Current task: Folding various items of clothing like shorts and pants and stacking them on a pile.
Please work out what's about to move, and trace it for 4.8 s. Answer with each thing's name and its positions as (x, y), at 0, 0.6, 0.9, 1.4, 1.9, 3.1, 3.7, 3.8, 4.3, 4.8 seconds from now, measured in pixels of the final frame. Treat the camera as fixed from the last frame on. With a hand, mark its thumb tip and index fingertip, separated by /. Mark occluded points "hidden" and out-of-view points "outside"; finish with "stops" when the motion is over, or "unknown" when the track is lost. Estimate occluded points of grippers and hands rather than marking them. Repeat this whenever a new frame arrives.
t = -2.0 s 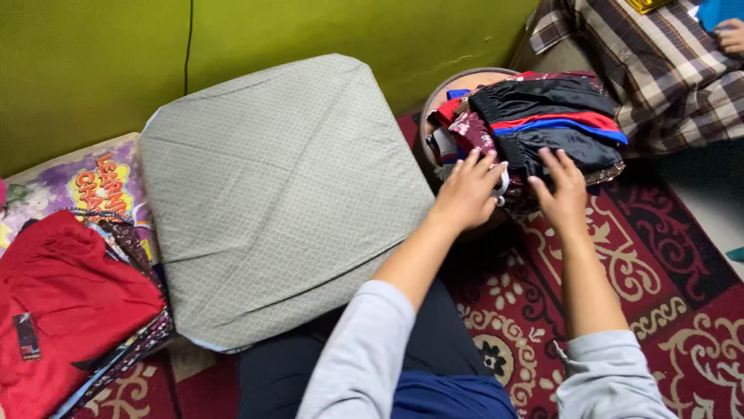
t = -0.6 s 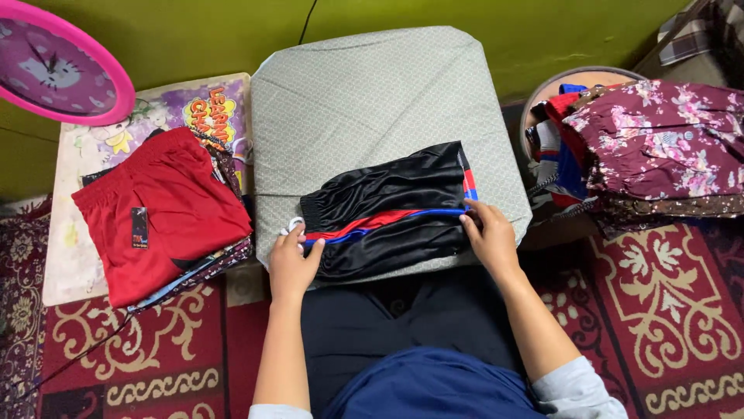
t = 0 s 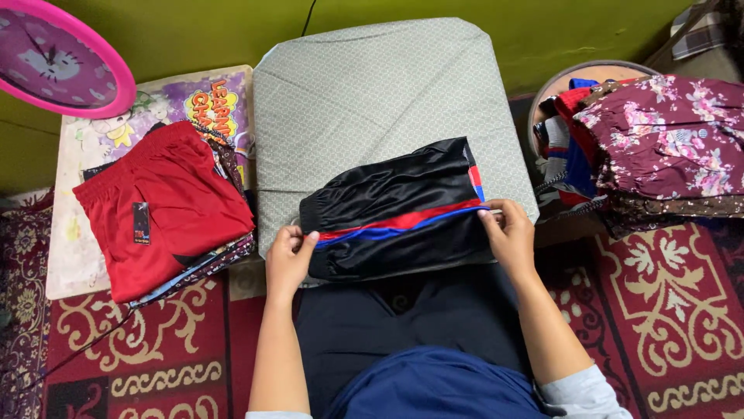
black shorts with red and blue side stripes: (395, 214) (401, 215) (400, 216) (398, 217) (399, 212) (391, 148) (383, 155) (389, 160) (396, 186) (392, 189)
left hand: (317, 236)/(306, 235) (317, 250)/(300, 228) (325, 250)/(303, 219) (320, 235)/(300, 212) (313, 217)/(287, 193) (307, 124)/(301, 106) (338, 241)/(343, 222) (340, 250)/(346, 231) (350, 279)/(347, 261) (387, 248)/(357, 200)
right hand: (481, 215)/(482, 209) (490, 223)/(489, 221) (480, 218)/(482, 204) (464, 195)/(461, 184) (470, 157)/(475, 145) (482, 99)/(479, 96) (505, 192)/(503, 183) (500, 208)/(500, 198) (520, 247)/(514, 227) (387, 251)/(384, 212)

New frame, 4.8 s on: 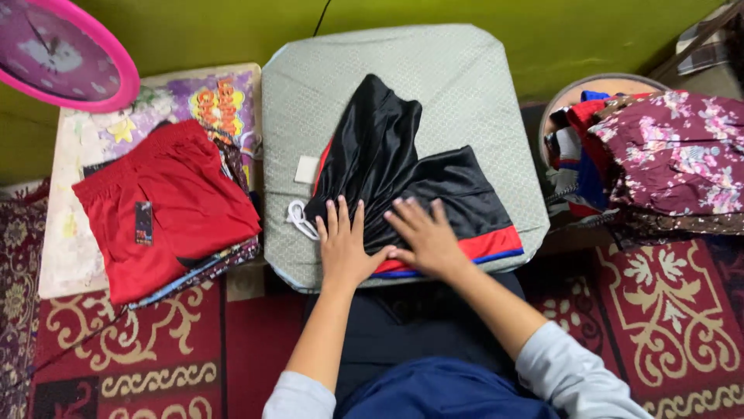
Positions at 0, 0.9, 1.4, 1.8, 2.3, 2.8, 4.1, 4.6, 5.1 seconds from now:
black shorts with red and blue side stripes: (398, 192) (401, 194) (395, 191) (400, 187) (404, 198) (407, 201) (428, 227) (407, 124) (394, 152)
left hand: (390, 251)/(361, 202) (395, 255)/(363, 204) (396, 252)/(364, 204) (397, 254)/(366, 204) (366, 216)/(339, 180) (371, 222)/(335, 191) (354, 241)/(345, 196) (328, 145)/(327, 119) (350, 237)/(356, 227)
right hand: (390, 255)/(388, 215) (456, 179)/(462, 160) (396, 141)/(403, 137) (438, 150)/(457, 137) (411, 155)/(414, 140) (408, 157)/(414, 124) (478, 193)/(452, 148) (496, 102)/(485, 77) (492, 211)/(484, 187)

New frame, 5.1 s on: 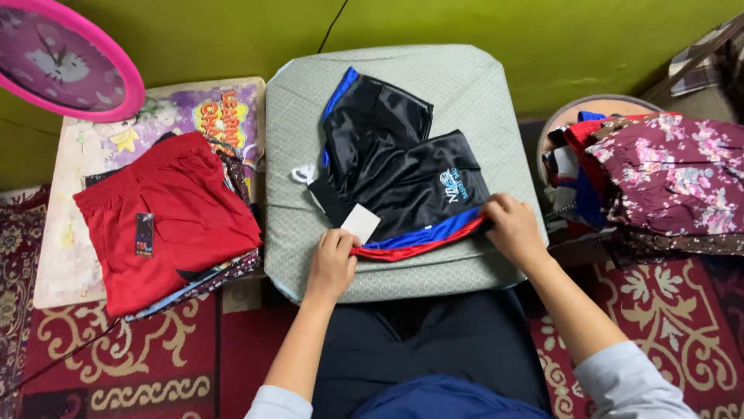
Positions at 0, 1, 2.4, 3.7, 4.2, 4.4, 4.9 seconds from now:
black shorts with red and blue side stripes: (395, 175) (403, 198) (420, 216) (431, 224) (423, 227) stops
left hand: (351, 258)/(357, 248) (390, 256)/(364, 213) (389, 267)/(376, 234) (385, 244)/(358, 209) (377, 259)/(373, 246) (376, 270)/(372, 255) (367, 272)/(367, 266)
right hand: (491, 234)/(483, 211) (428, 233)/(436, 195) (472, 212)/(482, 215) (452, 157)/(466, 139) (476, 255)/(475, 232) (473, 255)/(473, 231) (502, 269)/(509, 271)

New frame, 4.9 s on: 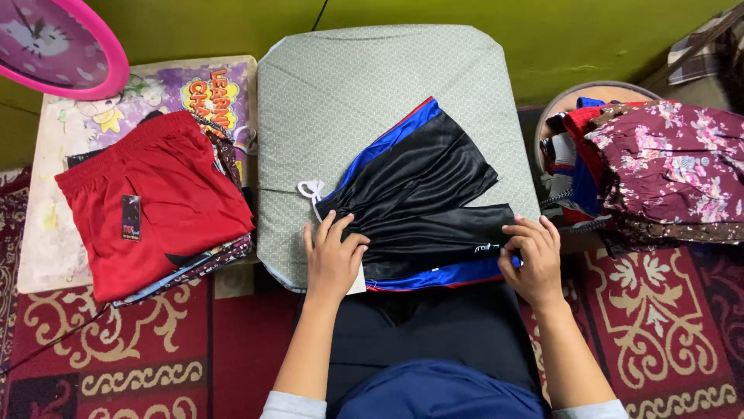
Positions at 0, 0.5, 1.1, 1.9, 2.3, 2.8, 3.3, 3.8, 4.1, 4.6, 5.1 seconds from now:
black shorts with red and blue side stripes: (421, 207) (420, 206) (418, 193) (434, 80) (413, 176) (419, 192) (418, 193) (417, 188) (412, 195) stops
left hand: (363, 248)/(364, 242) (358, 245)/(358, 243) (362, 235)/(360, 222) (330, 122)/(340, 98) (356, 231)/(360, 223) (351, 248)/(364, 236) (378, 229)/(353, 184) (318, 194)/(301, 156) (375, 214)/(350, 167) (384, 215)/(361, 174) (383, 213)/(359, 172)
right hand: (500, 246)/(507, 247) (502, 249)/(499, 237) (469, 156)/(467, 151) (559, 32)/(555, 32) (501, 212)/(491, 212) (497, 242)/(497, 237) (495, 245)/(496, 239) (362, 235)/(358, 236) (427, 201)/(431, 173) (419, 193)/(438, 155) (419, 165)/(438, 131)

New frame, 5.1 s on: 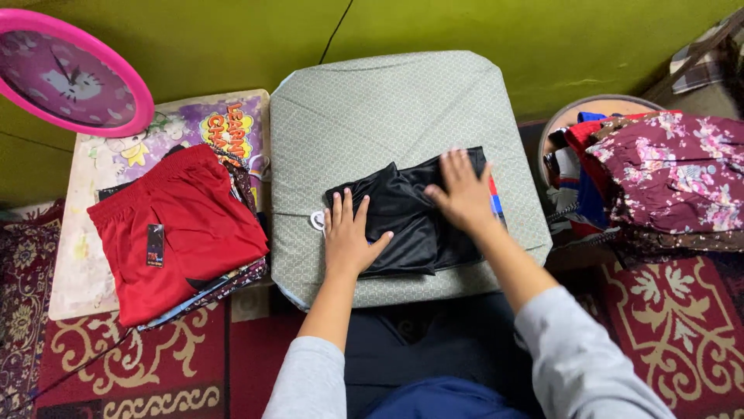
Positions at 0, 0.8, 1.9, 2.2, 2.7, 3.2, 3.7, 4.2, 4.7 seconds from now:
black shorts with red and blue side stripes: (416, 213) (423, 211) (420, 212) (418, 215) (421, 213) (425, 213) (424, 222) (426, 221) (413, 141)
left hand: (390, 235)/(366, 197) (364, 236)/(351, 200) (391, 253)/(368, 204) (393, 263)/(368, 201) (396, 264)/(363, 201) (390, 265)/(363, 200) (390, 235)/(365, 194) (350, 211)/(350, 196) (327, 206)/(343, 185)
right hand: (424, 188)/(441, 154) (365, 294)/(362, 235) (417, 252)/(425, 211) (448, 235)/(479, 203) (430, 197)/(444, 162) (383, 265)/(392, 217) (490, 210)/(494, 187) (483, 170)/(470, 164) (517, 164)/(518, 152)

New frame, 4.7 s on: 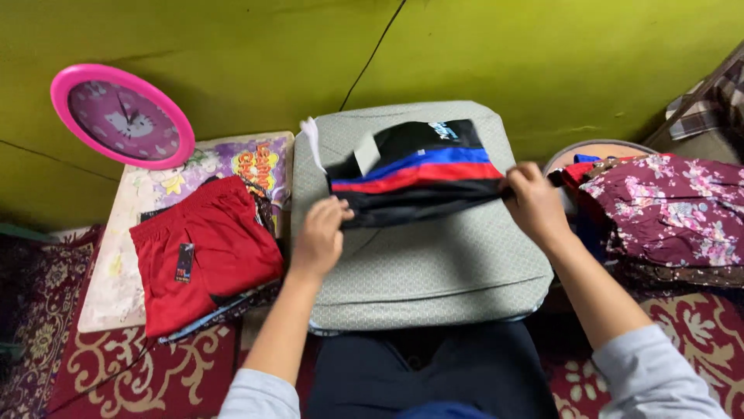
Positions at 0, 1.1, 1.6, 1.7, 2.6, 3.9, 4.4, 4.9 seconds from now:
black shorts with red and blue side stripes: (413, 175) (422, 247) (430, 250) (430, 249) (428, 245) (421, 246) (422, 245) (429, 245)
left hand: (333, 231)/(349, 212) (394, 271)/(373, 238) (397, 274)/(375, 240) (397, 274)/(375, 240) (394, 270)/(361, 231) (400, 280)/(384, 257) (402, 279)/(386, 258) (388, 274)/(369, 241)
right hand: (508, 197)/(508, 187) (477, 247)/(496, 221) (403, 254)/(411, 213) (419, 241)/(424, 205) (509, 283)/(506, 276) (406, 245)/(416, 208) (421, 279)/(424, 231) (384, 309)/(381, 264)

